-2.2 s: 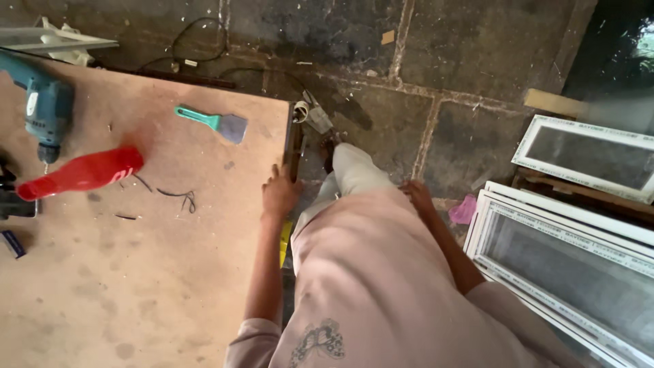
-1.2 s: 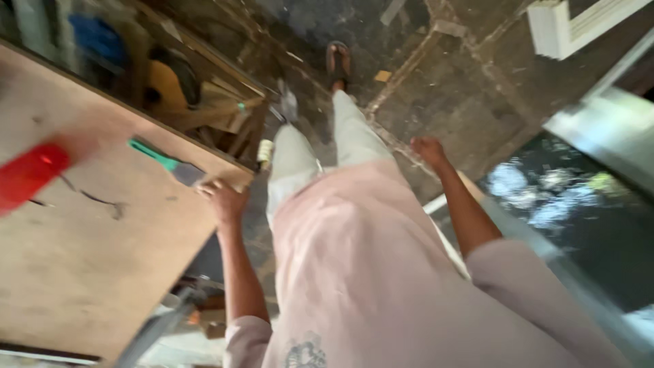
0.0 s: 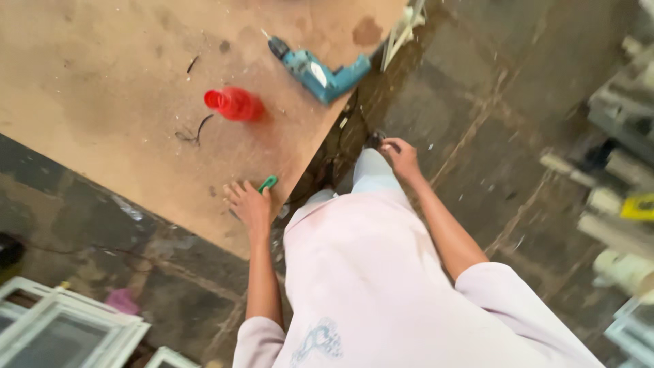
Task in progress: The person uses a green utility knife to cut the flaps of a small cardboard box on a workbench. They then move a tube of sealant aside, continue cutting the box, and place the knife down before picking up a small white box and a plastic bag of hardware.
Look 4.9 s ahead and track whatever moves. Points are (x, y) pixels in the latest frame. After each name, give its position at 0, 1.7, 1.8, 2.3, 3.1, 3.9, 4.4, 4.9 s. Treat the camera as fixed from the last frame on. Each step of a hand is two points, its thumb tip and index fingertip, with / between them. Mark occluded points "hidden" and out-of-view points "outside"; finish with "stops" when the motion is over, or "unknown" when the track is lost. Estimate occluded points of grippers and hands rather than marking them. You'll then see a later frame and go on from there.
bundle of white plastic hardware pieces: hidden (282, 91) (292, 79) (285, 46) (342, 11) (392, 5) (317, 136) (312, 159)
left hand: (267, 189)/(245, 181) (284, 83)/(285, 77) (303, 77)/(303, 71) (298, 49)/(303, 43) (340, 22)/(335, 20) (395, 17)/(388, 9) (323, 129)/(321, 122) (317, 154)/(313, 144)
right hand: (386, 146)/(385, 141) (308, 85)/(291, 82) outside outside outside outside (336, 126)/(337, 122) (301, 151)/(291, 147)

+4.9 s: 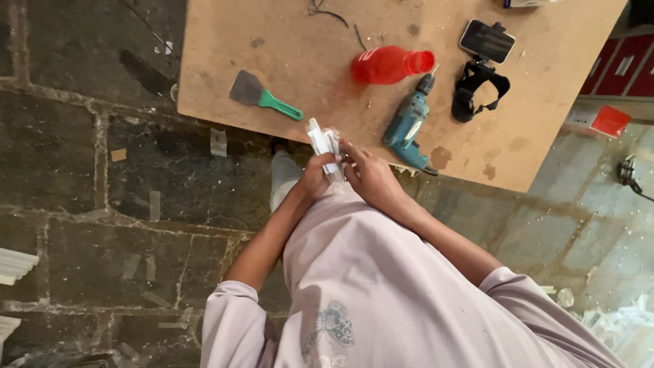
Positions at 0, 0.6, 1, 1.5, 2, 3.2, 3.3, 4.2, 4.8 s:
green-handled putty knife: (265, 98) (265, 98) (265, 98) (265, 98) (448, 116) outside hidden hidden outside
bundle of white plastic hardware pieces: (326, 150) (298, 149) (251, 210) (245, 204) (223, 210) outside outside hidden hidden
left hand: (337, 158)/(345, 142) (310, 152)/(312, 144) (259, 192)/(258, 188) (258, 189)/(259, 185) (235, 196)/(236, 190) outside outside unknown
right hand: (346, 165)/(342, 142) (411, 90)/(418, 93) (411, 74)/(410, 68) (426, 57)/(419, 60) (421, 138)/(432, 134) outside outside outside outside

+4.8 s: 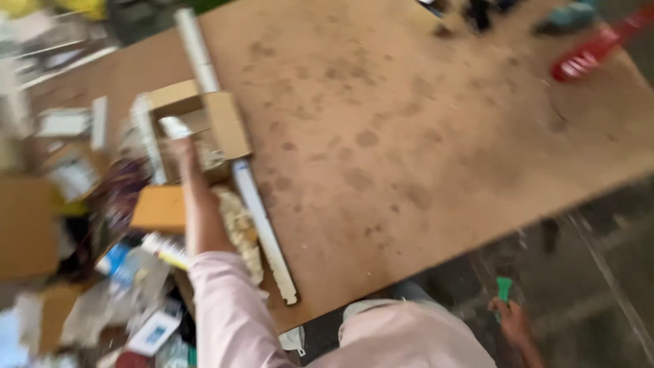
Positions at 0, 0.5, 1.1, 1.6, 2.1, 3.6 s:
green-handled putty knife: (503, 283) (441, 316) (459, 231) (485, 268) (488, 247) (468, 279)
small cardboard box of screws: (433, 10) (433, 10) (433, 10) (357, 112) (377, 223) hidden
left hand: (230, 156)/(219, 160) (356, 187)/(346, 169) (394, 212)/(392, 201) (398, 122)/(393, 103) (386, 239)/(384, 235) (263, 306)/(252, 300)
right hand: (490, 288)/(484, 300) (443, 304)/(437, 316) (475, 238)/(475, 242) (503, 259)/(509, 261) (499, 242)/(505, 244) (471, 289)/(464, 295)

